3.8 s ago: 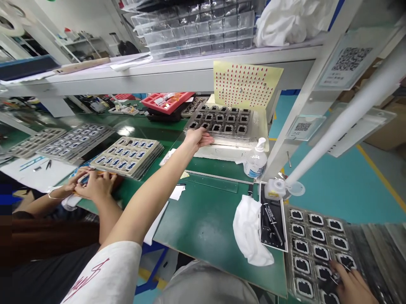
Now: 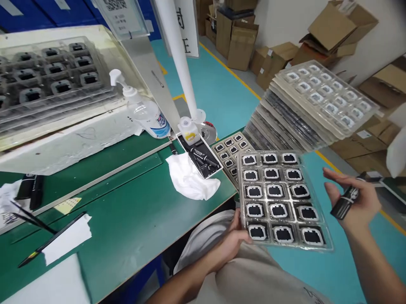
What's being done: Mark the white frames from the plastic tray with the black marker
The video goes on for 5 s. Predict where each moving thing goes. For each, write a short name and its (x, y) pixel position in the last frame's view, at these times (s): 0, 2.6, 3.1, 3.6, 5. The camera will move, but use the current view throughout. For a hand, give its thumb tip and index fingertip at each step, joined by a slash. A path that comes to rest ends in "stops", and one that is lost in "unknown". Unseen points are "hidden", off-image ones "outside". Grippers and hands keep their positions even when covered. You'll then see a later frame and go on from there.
clear plastic tray of white frames: (278, 198) (79, 196) (94, 180) (91, 178) (69, 182)
black marker: (345, 203) (189, 207) (196, 200) (185, 190) hidden
small white frame: (311, 236) (12, 271) (46, 243) (52, 235) (131, 228)
small white frame: (306, 213) (68, 243) (91, 222) (94, 213) (73, 225)
small white frame: (299, 191) (101, 221) (117, 205) (116, 199) (100, 207)
right hand: (297, 210)/(305, 198) (173, 204)/(175, 199) (181, 193)/(183, 184) (174, 182)/(175, 172) unknown

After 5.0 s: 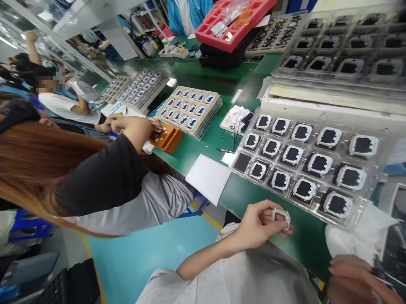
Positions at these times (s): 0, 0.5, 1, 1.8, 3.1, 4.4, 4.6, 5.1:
black marker: hidden (332, 285) (319, 262) (320, 261) (321, 258) (322, 264) (324, 264) (329, 263)
left hand: (297, 230)/(284, 216) (297, 216)/(289, 215) (290, 217)/(287, 215) (286, 217)/(286, 216) (286, 217)/(284, 216) (294, 221)/(287, 210) stops

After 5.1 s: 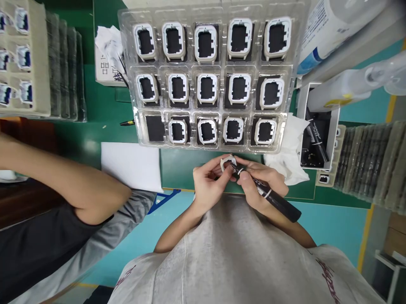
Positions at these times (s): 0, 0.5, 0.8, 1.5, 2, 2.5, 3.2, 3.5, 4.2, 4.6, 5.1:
black marker: (268, 193) (265, 200) (266, 203) (266, 209) (277, 212) (273, 213) (268, 209) (272, 210) (263, 193) (263, 193) (256, 197)
small white frame: (228, 164) (224, 164) (224, 164) (222, 168) (188, 163) (157, 130) stops
small white frame: (178, 131) (178, 131) (178, 131) (178, 131) (178, 131) (178, 131) (182, 130) (172, 153) (228, 163) stops
left hand: (236, 165)/(234, 158) (236, 167)/(234, 163) (235, 168)/(232, 162) (232, 170)/(230, 163) (195, 161)/(174, 153) (153, 128)/(148, 133) (183, 132)/(175, 128) (189, 148)/(171, 153) (234, 165)/(234, 165) (231, 165)/(231, 165) (231, 165)/(230, 169)
right hand: (240, 172)/(244, 177) (241, 182)/(243, 187) (240, 184)/(242, 189) (239, 191)/(244, 200) (250, 190)/(256, 200) (246, 187)/(250, 195) (241, 185)/(246, 191) (247, 187)/(252, 192) (237, 171)/(237, 176) (236, 171)/(237, 175) (233, 172)/(232, 180)

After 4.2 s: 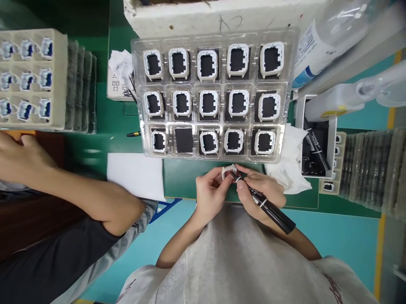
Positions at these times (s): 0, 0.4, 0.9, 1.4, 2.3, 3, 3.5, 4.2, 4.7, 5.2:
black marker: (265, 203) (264, 203) (258, 207) (257, 208) (270, 199) (271, 210) (282, 216) (278, 217) (263, 208) (263, 206)
small white frame: (229, 172) (229, 173) (230, 172) (230, 172) (230, 173) (225, 174) (206, 174) (217, 179) (227, 174) (227, 174)
left hand: (235, 174)/(235, 174) (232, 174)/(233, 174) (233, 174)/(232, 178) (233, 174)/(231, 182) (236, 174)/(235, 173) (240, 180)/(234, 179) (219, 175)/(215, 178) (230, 180)/(229, 180) (231, 175)/(234, 174) (231, 174)/(235, 172)
right hand: (238, 181)/(238, 186) (237, 180)/(238, 184) (235, 181)/(234, 189) (233, 182)/(232, 191) (241, 180)/(244, 184) (246, 191)/(247, 200) (259, 199)/(257, 205) (254, 201)/(256, 207) (237, 187)/(237, 195) (235, 184)/(236, 191)

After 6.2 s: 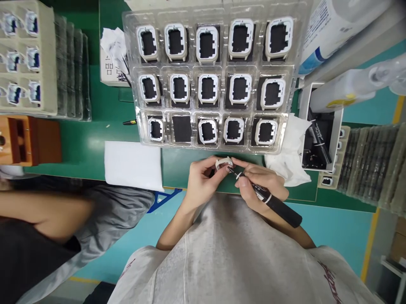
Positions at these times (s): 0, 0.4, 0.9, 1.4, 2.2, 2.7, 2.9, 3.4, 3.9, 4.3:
black marker: (266, 197) (267, 203) (268, 201) (271, 202) (266, 202) (257, 202) (259, 201) (265, 204) (277, 211) (262, 196)
small white frame: (224, 164) (223, 166) (223, 163) (221, 163) (179, 128) (182, 131) stops
small white frame: (207, 131) (207, 131) (207, 131) (207, 131) (207, 131) (207, 131) (209, 131) (210, 134) (213, 164) (226, 163)
left hand: (235, 167)/(231, 168) (237, 171)/(230, 170) (236, 169)/(229, 165) (232, 164)/(226, 164) (184, 132)/(171, 140) (184, 135)/(174, 135) (206, 138)/(196, 132) (211, 138)/(199, 135) (222, 166)/(216, 160) (235, 165)/(230, 162)
right hand: (238, 177)/(239, 183) (239, 184)/(240, 191) (239, 183)/(244, 186) (243, 181)/(249, 187) (242, 183)/(251, 183) (231, 182)/(246, 184) (233, 183)/(247, 184) (239, 184)/(249, 184) (247, 189)/(258, 188) (236, 176)/(239, 179)

